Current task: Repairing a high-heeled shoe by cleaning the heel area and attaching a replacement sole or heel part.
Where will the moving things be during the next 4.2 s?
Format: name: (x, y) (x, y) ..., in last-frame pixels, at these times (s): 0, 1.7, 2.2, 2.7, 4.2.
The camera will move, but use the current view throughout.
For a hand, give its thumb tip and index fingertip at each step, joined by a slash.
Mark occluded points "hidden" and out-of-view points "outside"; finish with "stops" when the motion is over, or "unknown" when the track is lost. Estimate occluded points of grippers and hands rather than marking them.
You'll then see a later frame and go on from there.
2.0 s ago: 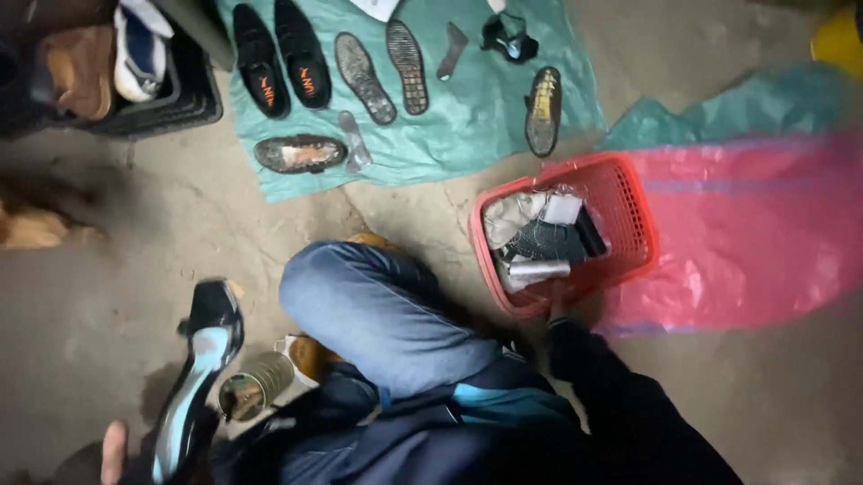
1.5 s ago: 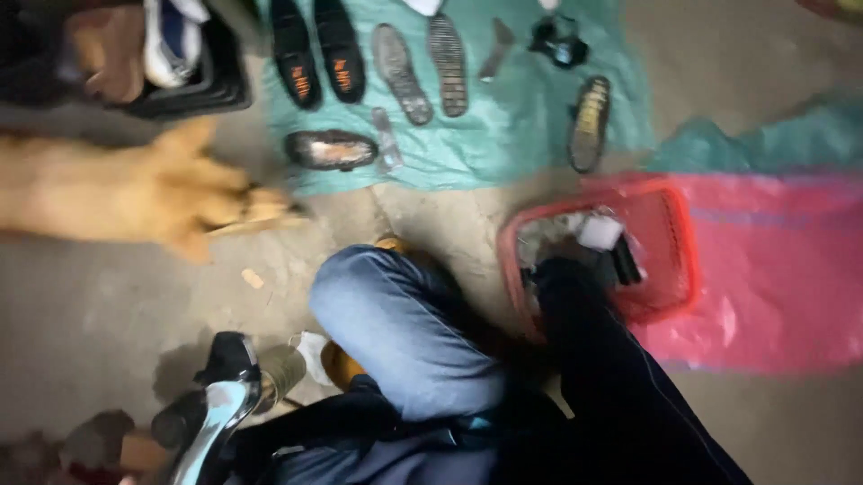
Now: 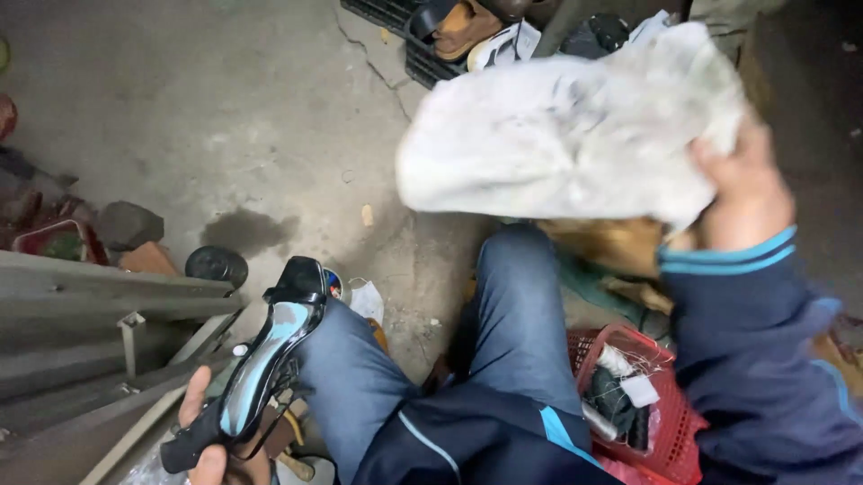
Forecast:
black high-heeled sandal with blue footbed: (259, 366) hidden hidden (510, 275) (417, 354)
white cloth bag: (573, 135) (450, 308) stops
grey insole with blue patch: (545, 203) (545, 203) (545, 203) (552, 221) (428, 298)
right hand: (694, 142)/(723, 100) (521, 259)/(516, 256) (514, 245)/(518, 247) (563, 236)/(572, 244) (477, 297)/(479, 244)

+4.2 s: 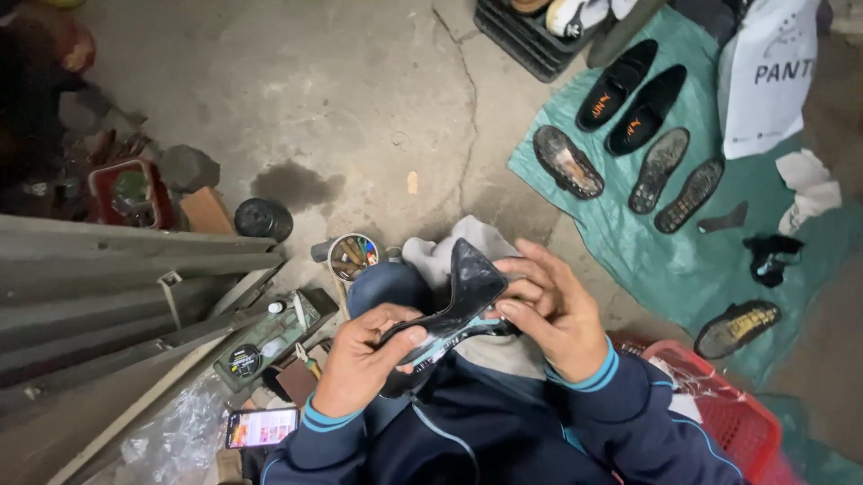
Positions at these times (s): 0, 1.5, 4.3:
black high-heeled sandal with blue footbed: (434, 353) (560, 326) hidden
grey insole with blue patch: (452, 299) (614, 270) (596, 230)
black strappy high-heeled sandal: (771, 259) (771, 259) (647, 307)
left hand: (421, 332)/(424, 324) (482, 338)/(469, 290) unknown
right hand: (508, 305)/(520, 247) (621, 271)/(618, 288) (654, 310)/(654, 313)

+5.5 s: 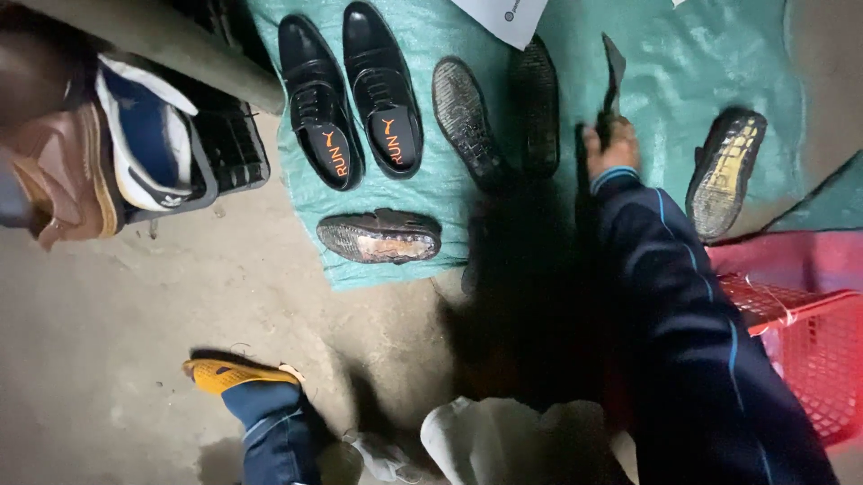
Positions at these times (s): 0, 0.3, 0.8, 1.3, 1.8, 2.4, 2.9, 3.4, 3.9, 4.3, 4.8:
black insole: (611, 84) (596, 178) (474, 473) outside outside outside outside outside outside outside outside
right hand: (586, 133)/(612, 122) (622, 189)/(622, 183) outside outside outside outside outside outside outside outside outside

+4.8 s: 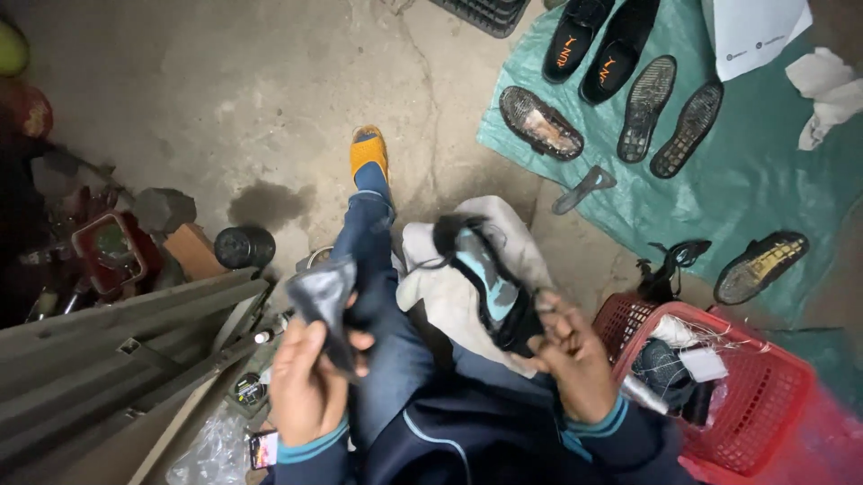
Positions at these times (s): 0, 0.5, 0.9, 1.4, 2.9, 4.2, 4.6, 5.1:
black high-heeled sandal with blue footbed: (488, 283) (483, 292) (491, 333) (423, 379) (406, 370) (406, 370) (410, 322) (413, 324)
black insole: (328, 310) (404, 253) (395, 272) (239, 350) (370, 363) (408, 372) (393, 353) (411, 360)
left hand: (318, 326)/(327, 311) (386, 254)/(412, 227) (377, 275)/(398, 262) (236, 368)/(248, 366) (316, 383)/(352, 356) (410, 364)/(405, 390) (392, 350)/(377, 385) (410, 358)/(415, 381)
right hand: (535, 340)/(547, 291) (521, 342)/(531, 299) (451, 279)/(440, 227) (400, 258)/(411, 229) (367, 304)/(355, 295) (410, 323)/(422, 318) (409, 259)/(399, 241) (425, 273)/(404, 259)

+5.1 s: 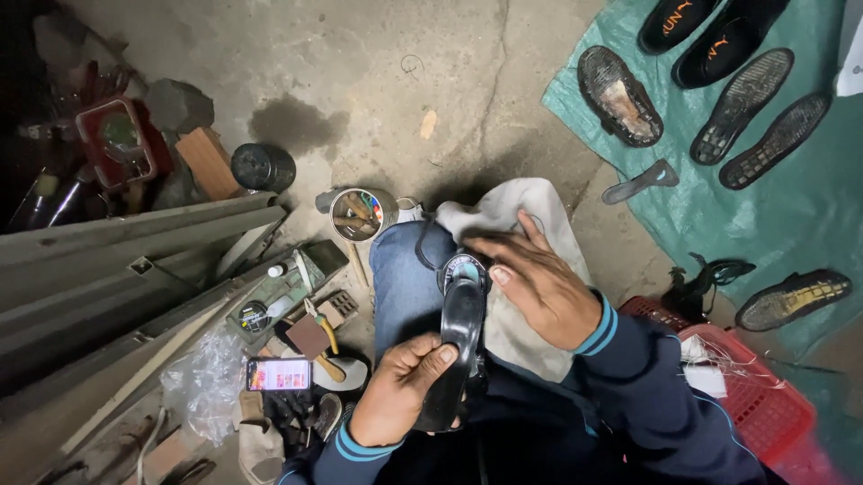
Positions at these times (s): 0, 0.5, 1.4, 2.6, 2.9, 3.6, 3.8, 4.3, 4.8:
black high-heeled sandal with blue footbed: (468, 317) (477, 330) (476, 341) (470, 353) (468, 354) (460, 358) (461, 363) (462, 372) (465, 375)
black insole: (454, 350) (461, 354) (463, 361) (462, 368) (461, 365) (454, 362) (457, 368) (460, 382) (464, 389)
left hand: (455, 349)/(455, 372) (465, 347)/(463, 371) (462, 346)/(437, 377) (463, 351)/(445, 382) (459, 351)/(427, 384) (455, 350)/(415, 383) (457, 357)/(415, 390) (459, 374)/(420, 410) (463, 378)/(420, 413)
right hand: (498, 268)/(471, 242) (514, 290)/(478, 259) (518, 297)/(483, 266) (485, 299)/(472, 274) (482, 288)/(469, 270) (479, 307)/(462, 259) (486, 319)/(466, 270) (473, 351)/(460, 292) (482, 336)/(466, 294)

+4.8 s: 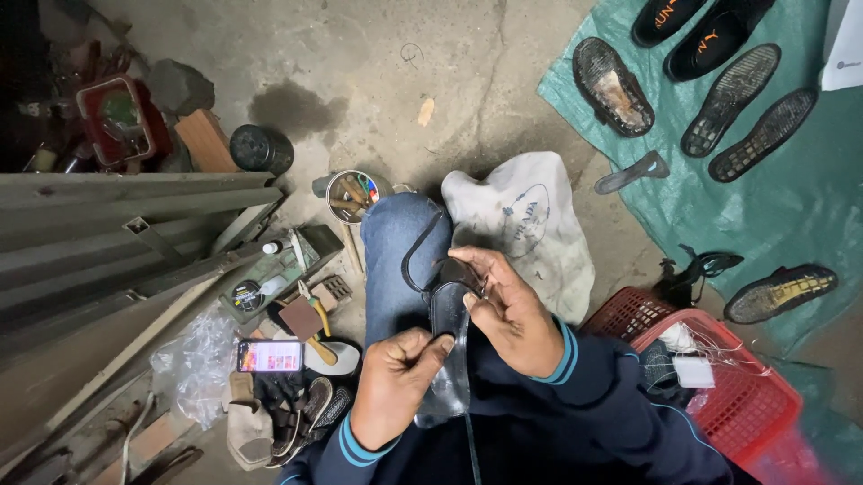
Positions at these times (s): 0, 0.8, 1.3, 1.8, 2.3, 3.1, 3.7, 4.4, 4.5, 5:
left hand: (449, 341)/(406, 372) (452, 339)/(411, 369) (450, 340)/(409, 372) (444, 338)/(404, 370) (446, 341)/(405, 372) (440, 348)/(404, 377) (447, 351)/(409, 376) (449, 353)/(407, 381) (451, 354)/(409, 384) (459, 358)/(414, 383)
right hand: (468, 295)/(454, 254) (461, 280)/(443, 257) (440, 294)/(433, 268) (454, 281)/(426, 250) (459, 287)/(429, 255) (452, 295)/(422, 251) (463, 325)/(426, 257) (462, 301)/(432, 261) (463, 302)/(434, 263) (442, 310)/(435, 275)

